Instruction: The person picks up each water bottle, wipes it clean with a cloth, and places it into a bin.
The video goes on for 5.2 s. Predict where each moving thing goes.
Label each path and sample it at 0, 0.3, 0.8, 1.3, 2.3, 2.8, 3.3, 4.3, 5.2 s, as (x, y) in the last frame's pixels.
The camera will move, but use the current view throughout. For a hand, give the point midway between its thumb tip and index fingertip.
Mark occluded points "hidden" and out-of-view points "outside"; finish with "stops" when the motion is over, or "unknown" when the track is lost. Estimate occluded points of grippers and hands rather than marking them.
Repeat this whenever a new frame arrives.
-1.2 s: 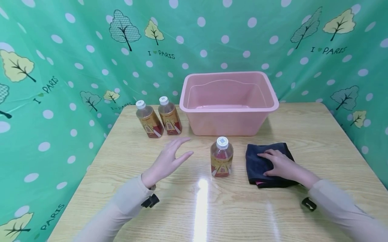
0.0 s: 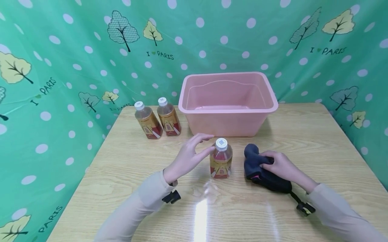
dark navy cloth: (263, 170) (262, 170) (259, 168) (254, 163) (241, 163) (241, 165) (241, 167) (246, 174) (242, 165)
left hand: (212, 144) (217, 144) (222, 145) stops
right hand: (259, 162) (259, 160) (256, 159) (252, 154) (239, 154) (239, 157) (238, 160) (239, 168) (239, 156)

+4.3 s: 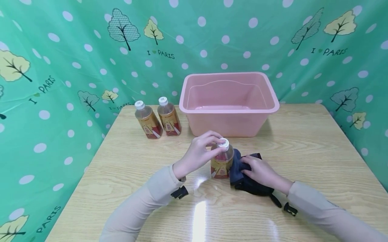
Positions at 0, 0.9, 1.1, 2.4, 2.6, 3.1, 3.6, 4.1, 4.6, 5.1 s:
dark navy cloth: (247, 175) (243, 165) (243, 165) (245, 173) (246, 175) (245, 173) (243, 165) (242, 167) (242, 171) (245, 175)
right hand: (239, 168) (240, 156) (241, 156) (239, 166) (239, 168) (239, 164) (241, 157) (241, 159) (239, 163) (238, 166)

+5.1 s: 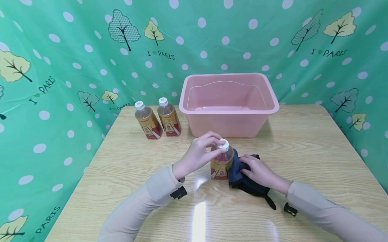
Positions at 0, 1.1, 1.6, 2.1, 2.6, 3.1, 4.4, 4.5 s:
dark navy cloth: (245, 175) (250, 172) (250, 172) (249, 172) (250, 172) (247, 170) (241, 165) (240, 164)
right hand: (238, 167) (247, 165) (249, 165) (248, 165) (248, 165) (246, 164) (241, 156) (240, 156)

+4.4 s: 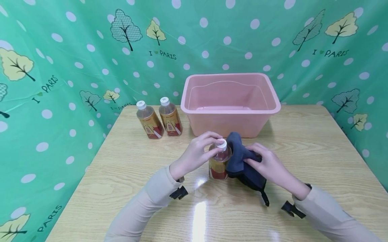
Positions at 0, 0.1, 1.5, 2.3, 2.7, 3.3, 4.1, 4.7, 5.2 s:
dark navy cloth: (243, 165) (241, 164) (239, 172) (242, 177) (241, 171) (238, 169) (239, 173) (241, 178) (241, 177)
right hand: (243, 156) (242, 156) (238, 164) (236, 167) (238, 163) (238, 160) (237, 165) stops

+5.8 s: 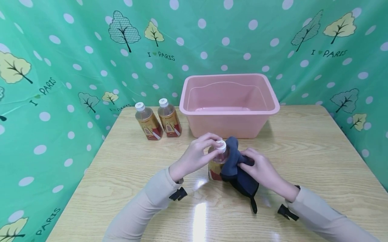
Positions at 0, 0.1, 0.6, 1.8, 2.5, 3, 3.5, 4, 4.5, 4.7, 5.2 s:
dark navy cloth: (237, 169) (237, 169) (237, 171) (240, 180) (243, 179) (249, 178) (250, 178) (249, 176) (249, 175) (247, 174) (242, 169)
right hand: (238, 161) (238, 161) (237, 163) (235, 170) (239, 171) (246, 171) (249, 171) (248, 170) (248, 169) (247, 168) (242, 162)

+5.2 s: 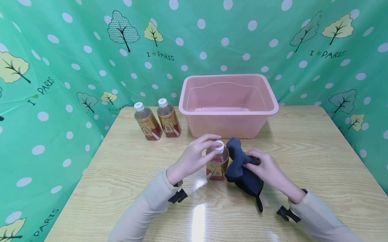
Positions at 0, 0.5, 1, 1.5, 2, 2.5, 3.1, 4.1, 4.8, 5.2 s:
dark navy cloth: (241, 169) (239, 167) (235, 169) (235, 173) (236, 176) (238, 178) (236, 171) (234, 172) (236, 178) (237, 180)
right hand: (242, 162) (239, 159) (236, 162) (235, 167) (234, 168) (233, 169) (235, 164) (235, 166) (233, 170) (233, 170)

